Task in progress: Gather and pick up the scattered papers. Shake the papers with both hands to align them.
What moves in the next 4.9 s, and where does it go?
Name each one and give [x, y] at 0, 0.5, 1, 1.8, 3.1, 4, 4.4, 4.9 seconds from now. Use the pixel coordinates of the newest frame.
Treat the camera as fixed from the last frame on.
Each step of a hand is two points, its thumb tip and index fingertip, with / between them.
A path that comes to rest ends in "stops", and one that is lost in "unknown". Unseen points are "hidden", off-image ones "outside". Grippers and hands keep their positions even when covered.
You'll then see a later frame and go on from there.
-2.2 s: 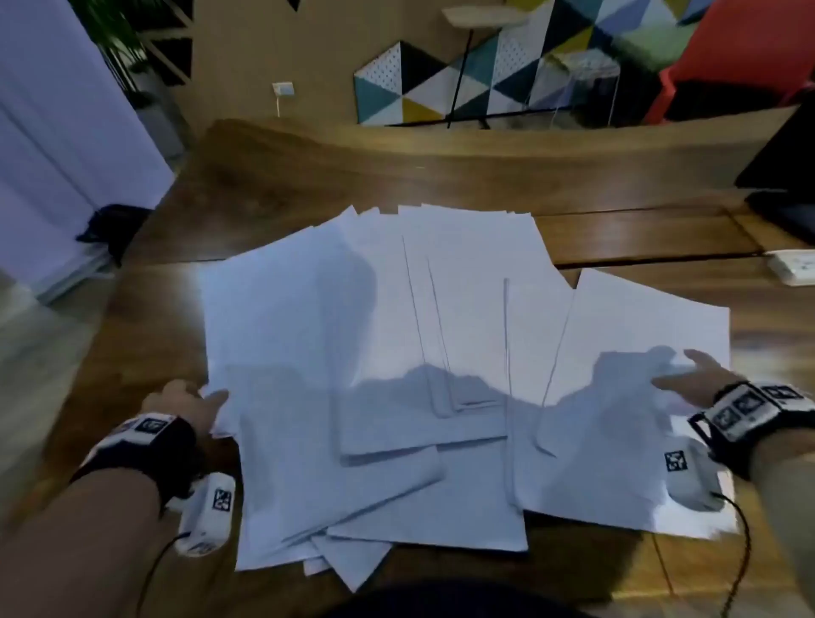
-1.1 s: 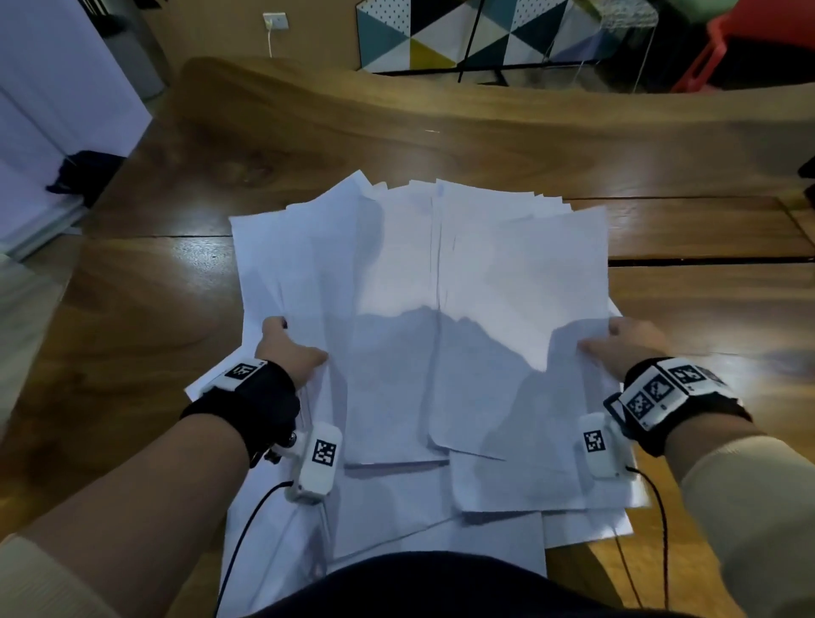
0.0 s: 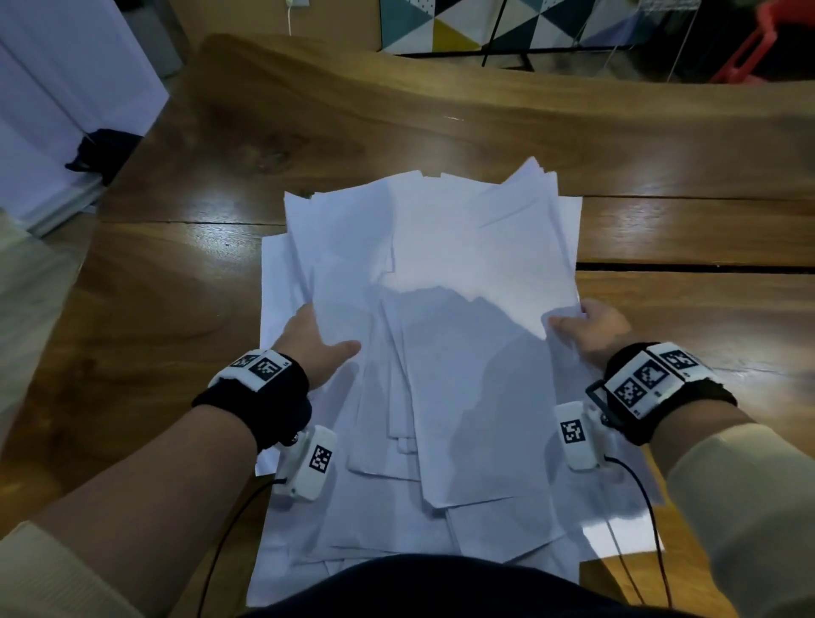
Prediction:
stack of white papers: [439, 370] [432, 372] [440, 365] [423, 366] outside [523, 154] [518, 109] [498, 207]
left hand: [355, 341]/[320, 313] [281, 326]/[278, 325] [319, 339]/[308, 329] [338, 333]/[288, 322] [335, 196]/[320, 118] [372, 366]/[347, 270] [357, 349]/[349, 262] [352, 404]/[338, 305]
right hand: [552, 317]/[557, 320] [561, 328]/[570, 330] [565, 348]/[570, 333] [501, 338]/[514, 316] [640, 175]/[705, 129] [627, 352]/[620, 207] [611, 238]/[655, 165] [688, 394]/[582, 251]

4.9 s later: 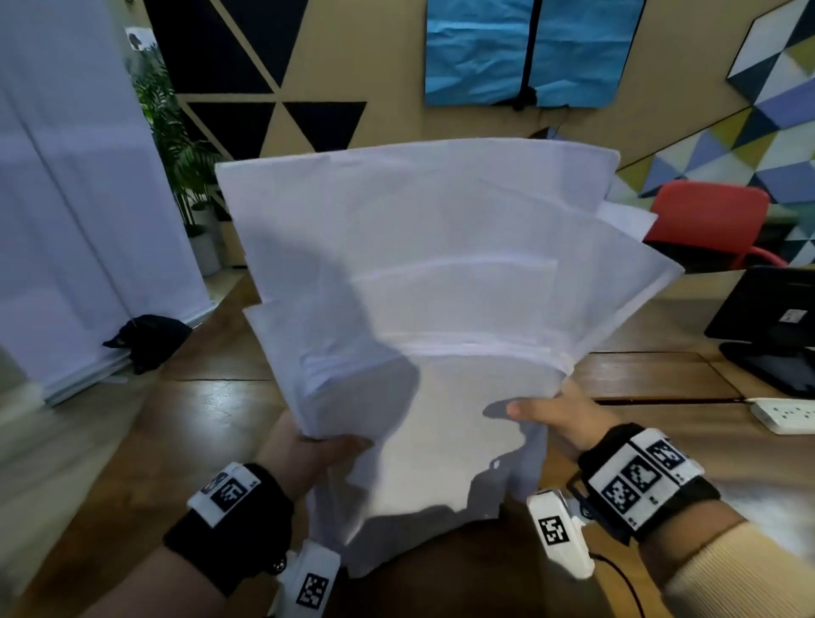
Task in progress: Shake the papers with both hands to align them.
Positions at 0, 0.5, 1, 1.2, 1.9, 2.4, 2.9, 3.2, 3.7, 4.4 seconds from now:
stack of white papers: [433, 350] [432, 344] [472, 326] [481, 288] [482, 347] [472, 342] [460, 327] [490, 293] [478, 366] [460, 402]
left hand: [363, 454]/[354, 409] [367, 447]/[353, 405] [372, 434]/[365, 459] [399, 426]/[389, 444] [407, 428]/[393, 427] [397, 443]/[379, 449] [372, 435]/[366, 437] [402, 419]/[398, 427] [396, 409]/[391, 405] [403, 421]/[383, 406]
right hand: [511, 420]/[484, 373] [486, 387]/[492, 367] [519, 369]/[532, 377] [511, 381]/[522, 359] [537, 395]/[556, 388] [541, 389]/[552, 376] [526, 416]/[533, 402] [511, 400]/[526, 372] [537, 386]/[561, 366] [578, 334]/[577, 362]

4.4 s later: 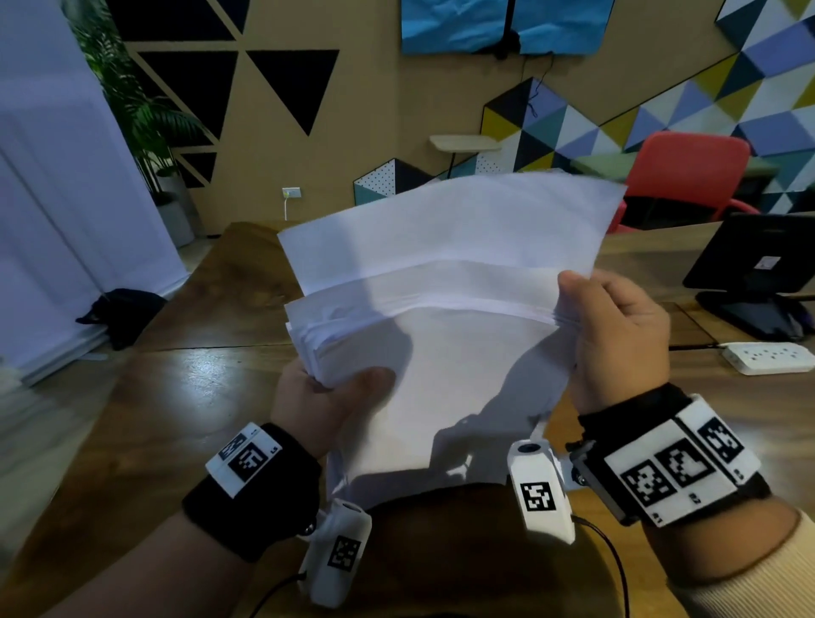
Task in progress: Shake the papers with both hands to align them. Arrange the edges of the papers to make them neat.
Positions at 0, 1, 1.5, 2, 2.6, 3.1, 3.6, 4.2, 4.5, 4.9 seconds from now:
stack of white papers: [443, 350] [433, 362] [426, 388] [440, 373] [472, 321] [445, 387] [442, 424] [441, 417] stops
left hand: [386, 373]/[365, 359] [377, 384]/[372, 347] [384, 386]/[376, 355] [367, 414]/[348, 419] [332, 383]/[324, 342] [332, 400]/[328, 417] [342, 419]/[333, 400] [322, 365]/[334, 375] [315, 362]/[329, 367] [316, 370]/[336, 372]
right hand: [561, 276]/[560, 302] [558, 265]/[548, 287] [446, 360]/[443, 289] [488, 300]/[502, 291] [629, 311]/[627, 290] [560, 408]/[546, 370] [571, 411]/[565, 375] [585, 361]/[575, 368] [568, 352]/[570, 364] [582, 368]/[584, 367]

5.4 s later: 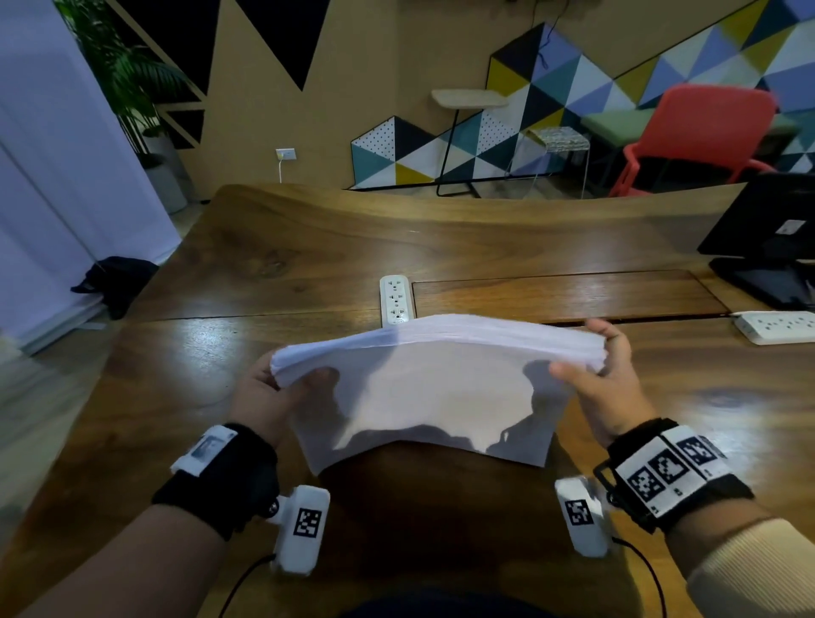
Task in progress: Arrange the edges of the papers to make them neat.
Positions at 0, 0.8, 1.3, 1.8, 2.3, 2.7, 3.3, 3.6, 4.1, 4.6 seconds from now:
stack of white papers: [436, 385] [442, 396] [462, 371] [466, 288] [449, 369] [453, 362] [447, 362] [452, 362] [472, 351] [454, 339]
left hand: [326, 376]/[325, 360] [371, 404]/[358, 386] [358, 381]/[347, 372] [368, 327]/[367, 294] [371, 333]/[354, 303] [333, 260]/[368, 286] [343, 248]/[374, 287] [396, 319]/[384, 302] [408, 373]/[391, 389] [296, 321]/[305, 314]
right hand: [541, 362]/[576, 324] [496, 377]/[530, 285] [495, 334]/[502, 329] [535, 302]/[563, 260] [552, 310]/[596, 279] [588, 282]/[603, 266] [576, 254]/[585, 269] [604, 221]/[631, 217] [523, 262]/[512, 259] [610, 295]/[626, 303]

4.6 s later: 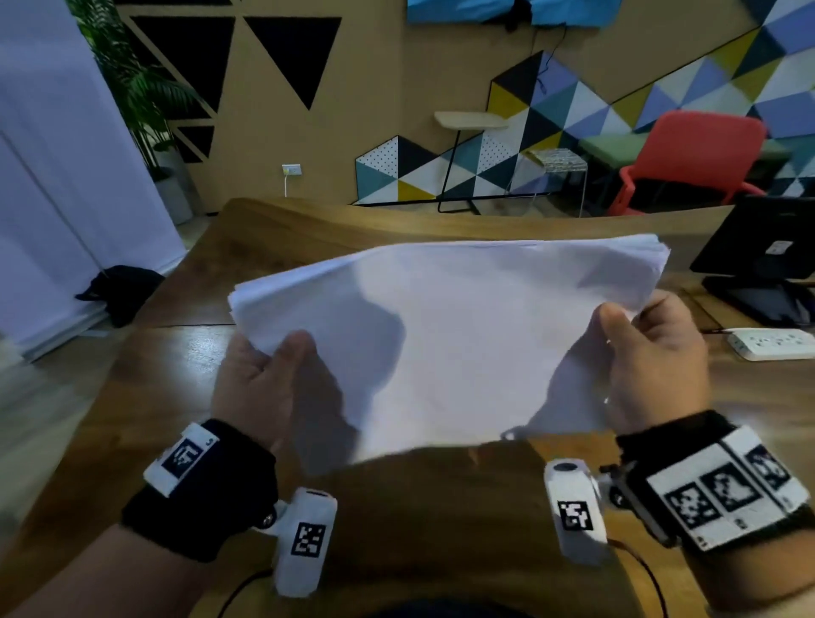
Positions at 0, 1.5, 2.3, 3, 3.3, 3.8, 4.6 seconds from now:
stack of white papers: [452, 344] [436, 411] [436, 408] [438, 410] [437, 411] [437, 400] [432, 385]
left hand: [303, 325]/[311, 318] [307, 358]/[320, 376] [324, 372]/[322, 383] [315, 361]/[303, 360] [346, 445]/[310, 359] [329, 376]/[329, 365] [310, 354]/[316, 363]
right hand: [599, 305]/[612, 312] [568, 334]/[568, 349] [570, 338]/[565, 350] [573, 334]/[566, 344] [578, 332]/[571, 344] [540, 370]/[552, 360] [556, 350]/[563, 359]

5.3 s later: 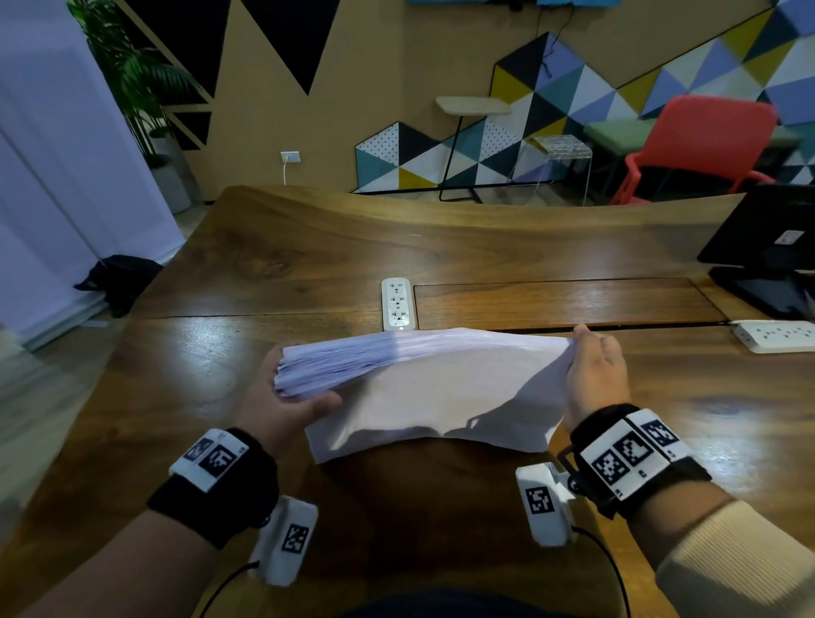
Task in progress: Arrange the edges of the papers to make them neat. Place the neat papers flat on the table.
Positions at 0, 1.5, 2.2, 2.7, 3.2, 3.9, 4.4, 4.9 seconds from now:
stack of white papers: [436, 389] [439, 352] [427, 371] [420, 468] [423, 466] [426, 453] stops
left hand: [348, 396]/[322, 355] [356, 319]/[341, 315] [374, 372]/[363, 368] [357, 453]/[355, 455] [348, 450]/[349, 445] [351, 430]/[354, 432] [336, 499]/[348, 489] [343, 544]/[354, 548]
right hand: [582, 326]/[570, 340] [536, 294]/[553, 287] [501, 360]/[498, 362] [491, 441]/[494, 436] [493, 439]/[495, 438] [498, 423]/[489, 427] [524, 471]/[511, 479] [532, 526]/[520, 537]

